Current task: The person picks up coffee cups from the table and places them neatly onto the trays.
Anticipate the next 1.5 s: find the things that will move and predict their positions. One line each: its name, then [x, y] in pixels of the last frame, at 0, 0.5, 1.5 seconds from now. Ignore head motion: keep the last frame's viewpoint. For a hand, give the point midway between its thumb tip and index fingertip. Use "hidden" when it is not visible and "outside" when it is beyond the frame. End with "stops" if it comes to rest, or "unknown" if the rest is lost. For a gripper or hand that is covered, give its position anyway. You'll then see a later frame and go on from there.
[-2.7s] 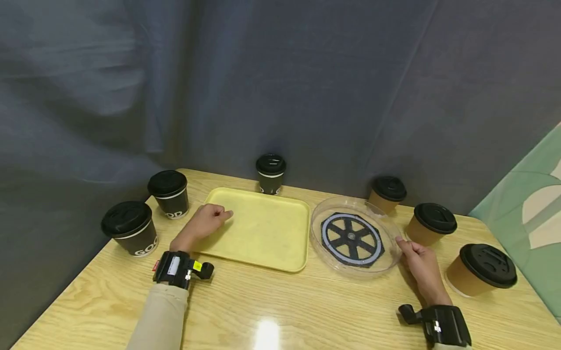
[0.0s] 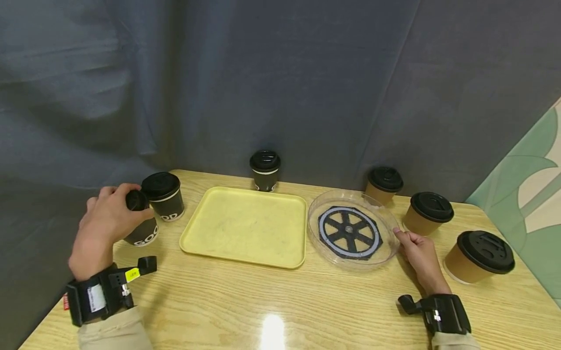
black paper coffee cup with black lid: [139, 219] [171, 204] [215, 180]
left hand: [153, 198] [185, 187] [223, 167]

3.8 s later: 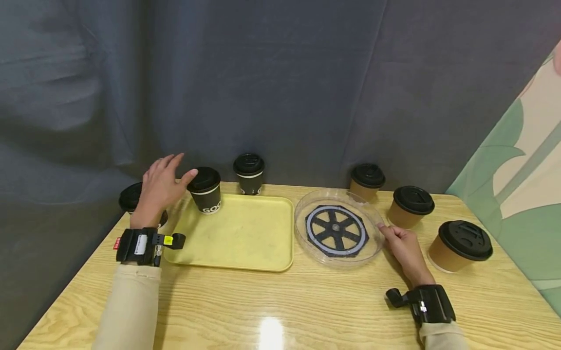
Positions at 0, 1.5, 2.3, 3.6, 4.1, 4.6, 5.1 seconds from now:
black paper coffee cup with black lid: [134, 201] [150, 207] [151, 208] [150, 208] [149, 205] [158, 201] [181, 193]
left hand: [195, 163] [158, 186] [157, 187] [158, 186] [158, 182] [171, 179] [196, 176]

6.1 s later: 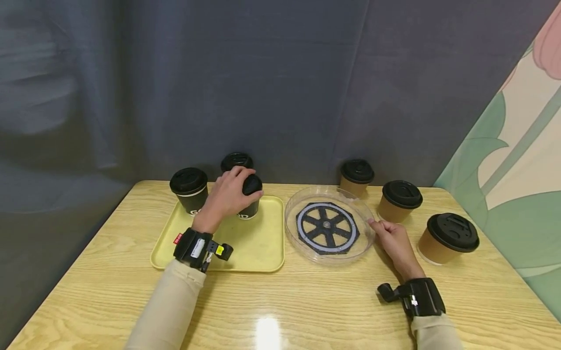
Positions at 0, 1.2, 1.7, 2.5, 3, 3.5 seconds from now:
left hand: [265, 182] [252, 178] [181, 202] [175, 226] stops
right hand: [382, 230] [382, 229] [382, 229] [383, 230] [384, 225] [321, 170]

